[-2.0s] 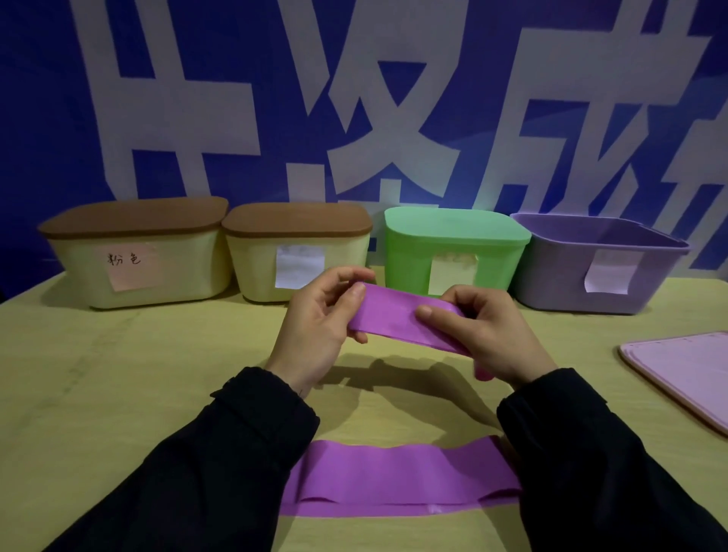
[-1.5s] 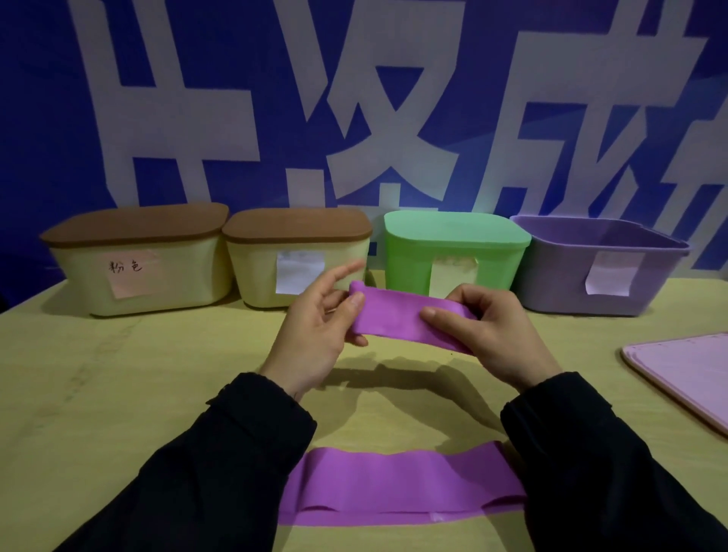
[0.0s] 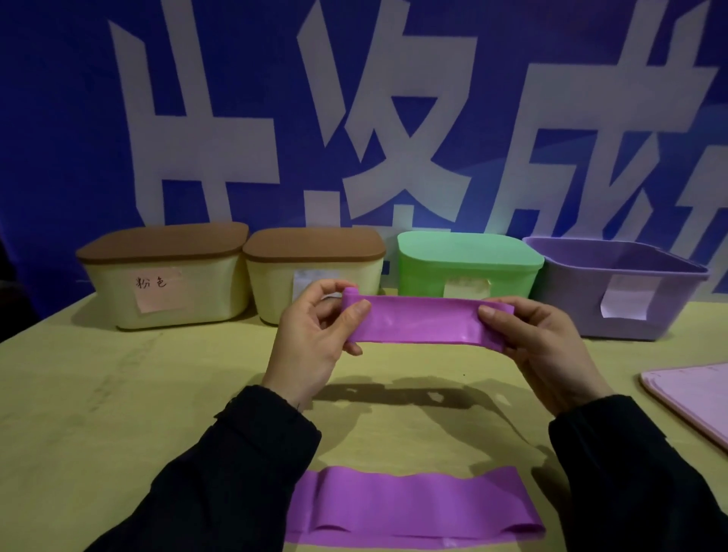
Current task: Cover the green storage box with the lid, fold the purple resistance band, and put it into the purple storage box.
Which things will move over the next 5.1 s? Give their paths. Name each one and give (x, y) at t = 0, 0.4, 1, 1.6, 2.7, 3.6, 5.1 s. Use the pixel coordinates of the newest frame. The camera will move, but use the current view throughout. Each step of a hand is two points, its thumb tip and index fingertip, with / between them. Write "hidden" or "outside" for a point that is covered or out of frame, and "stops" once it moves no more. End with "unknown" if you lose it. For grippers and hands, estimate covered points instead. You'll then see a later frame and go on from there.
purple resistance band: (424, 320) (426, 323) (429, 329) (433, 326) (433, 332) (438, 329) (427, 325)
left hand: (363, 304)/(355, 289) (369, 312)/(371, 300) (377, 320)/(385, 306) (381, 321)/(393, 296) (392, 328)/(401, 319) (400, 333)/(406, 312) (397, 324)/(384, 304)
right hand: (492, 316)/(474, 308) (489, 306)/(476, 303) (475, 313)/(470, 307) (476, 308)/(470, 307) (473, 309)/(465, 307) (481, 303)/(473, 300) (471, 307)/(464, 304)

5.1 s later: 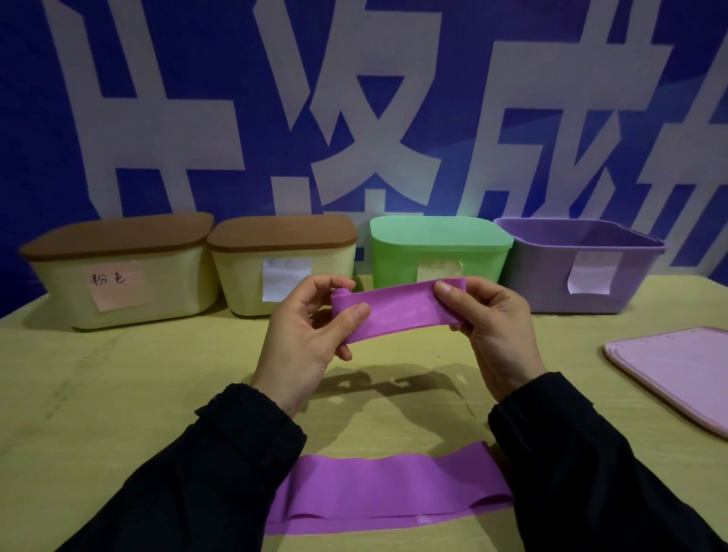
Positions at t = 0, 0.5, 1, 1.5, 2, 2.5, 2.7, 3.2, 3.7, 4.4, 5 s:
purple resistance band: (397, 308) (398, 312) (394, 315) (381, 327) (381, 321) (380, 321) (380, 321) (385, 320) (380, 316) (379, 314) (375, 322)
left hand: (365, 309)/(353, 289) (364, 309)/(372, 289) (372, 315)/(365, 296) (374, 317)/(366, 296) (370, 309)/(373, 293) (380, 320)/(364, 299) (389, 322)/(365, 301) (374, 307)/(382, 291) (374, 317)/(374, 291) (388, 326)/(375, 293) (367, 317)/(380, 288)
right hand: (440, 288)/(434, 286) (434, 292)/(428, 291) (424, 296)/(421, 297) (402, 315)/(403, 312) (404, 310)/(400, 307) (402, 311)/(400, 311) (406, 308)/(402, 308) (404, 314)/(396, 309) (398, 320)/(391, 310) (401, 318)/(393, 310) (387, 329)/(384, 324)

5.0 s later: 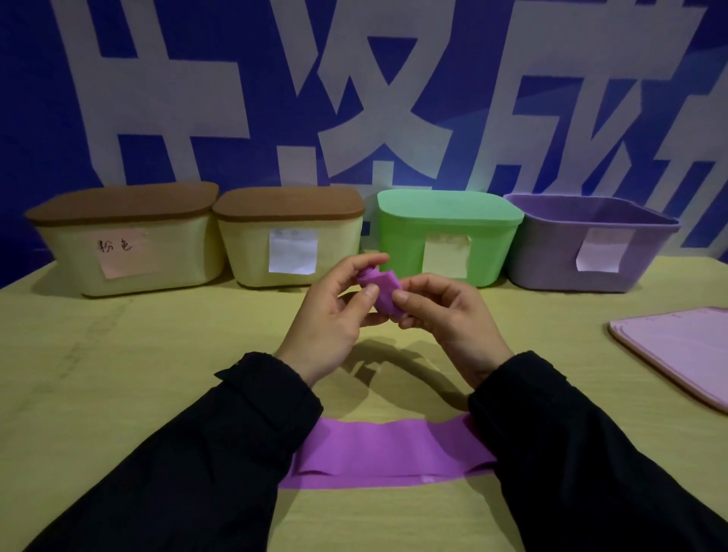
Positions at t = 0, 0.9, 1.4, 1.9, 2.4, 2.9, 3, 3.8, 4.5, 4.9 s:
purple resistance band: (383, 291) (387, 295) (382, 293) (387, 298) (374, 299) (384, 291) (387, 290) (579, 224) hidden hidden
left hand: (375, 287)/(389, 258) (398, 302)/(405, 269) (387, 290)/(393, 266) (383, 292)/(397, 276) (367, 301)/(380, 284) (387, 301)/(387, 283) (392, 301)/(392, 285) (578, 225)/(569, 215) (563, 221)/(554, 202) (520, 234)/(516, 233)
right hand: (395, 299)/(392, 294) (398, 305)/(389, 306) (399, 290)/(396, 282) (423, 272)/(428, 274) (383, 312)/(394, 302) (402, 302)/(409, 294) (402, 299)/(411, 291) (594, 228)/(598, 230) (592, 199)/(585, 202) (526, 232)/(523, 235)

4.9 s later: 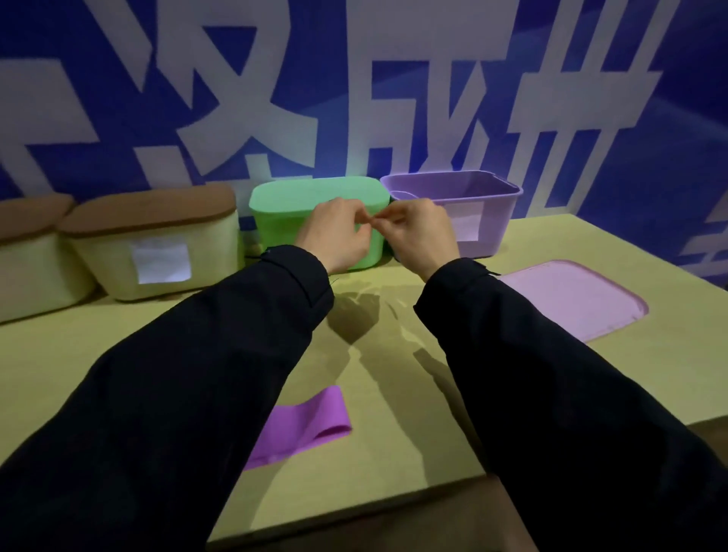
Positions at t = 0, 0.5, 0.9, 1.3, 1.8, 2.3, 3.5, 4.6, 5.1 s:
purple resistance band: (287, 432) (287, 432) (213, 411) (232, 376) (287, 332) (286, 337) (291, 330) (294, 338) (287, 333)
left hand: (366, 221)/(368, 219) (206, 385)/(190, 393) (97, 435)/(42, 451) (111, 399)/(116, 378) (184, 255)/(231, 267) (206, 264)/(239, 273) (219, 284)/(237, 274) (229, 293)/(235, 282) (203, 282)/(207, 274)
right hand: (372, 219)/(374, 220) (223, 366)/(219, 374) (87, 481)/(107, 451) (127, 403)/(138, 391) (217, 274)/(226, 278) (222, 287)/(236, 290) (249, 266)/(244, 274) (249, 262)/(245, 270) (245, 264)/(238, 274)

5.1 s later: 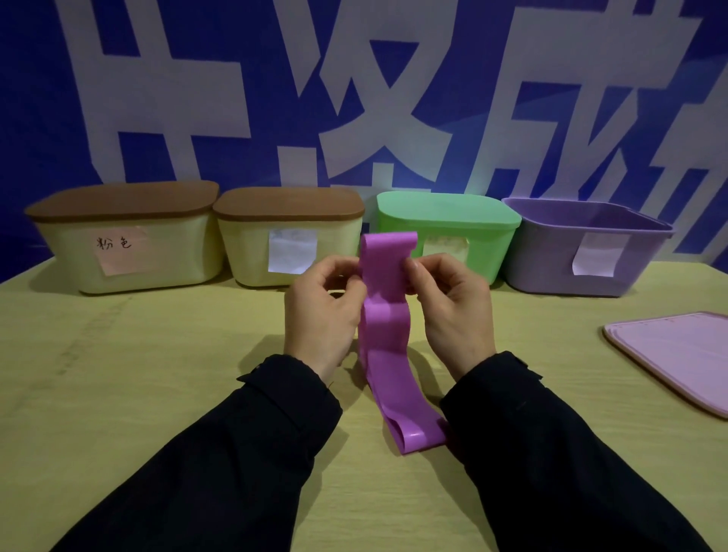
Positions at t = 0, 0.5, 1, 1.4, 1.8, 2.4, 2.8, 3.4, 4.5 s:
purple resistance band: (387, 344) (397, 351) (396, 344) (394, 309) (413, 310) (394, 262) (391, 334) (387, 344) (389, 310)
left hand: (359, 276)/(370, 268) (381, 277)/(393, 272) (361, 269)/(357, 271) (339, 257)/(335, 246) (388, 292)/(390, 274) (317, 289)/(335, 252) (306, 324)/(319, 302) (305, 339)/(317, 313) (377, 251)/(371, 234)
right hand: (407, 263)/(401, 273) (403, 266)/(406, 274) (418, 279)/(393, 262) (446, 257)/(427, 233) (460, 245)/(435, 257) (465, 255)/(455, 256) (472, 313)/(450, 311) (463, 347)/(433, 322) (385, 257)/(379, 248)

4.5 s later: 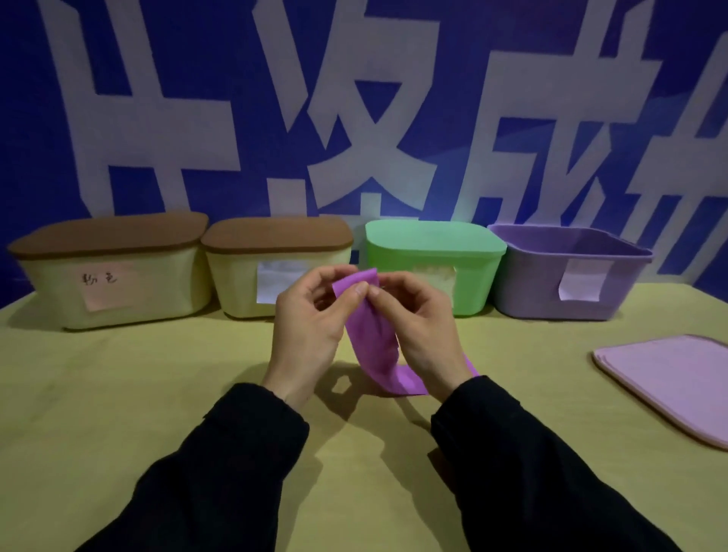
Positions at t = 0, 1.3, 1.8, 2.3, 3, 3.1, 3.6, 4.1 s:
purple resistance band: (377, 344) (371, 355) (361, 358) (363, 356) (359, 354) (359, 352) (360, 345) (360, 343)
left hand: (363, 285)/(358, 268) (359, 305)/(367, 296) (357, 302)/(361, 297) (355, 304)/(356, 289) (354, 311)/(361, 303) (354, 311)/(361, 302) (352, 313)/(361, 303) (360, 311)/(363, 296)
right hand: (372, 290)/(366, 280) (379, 304)/(375, 293) (370, 310)/(364, 300) (376, 306)/(365, 293) (368, 314)/(368, 293) (368, 311)/(364, 301) (372, 310)/(367, 289) (372, 314)/(368, 295)

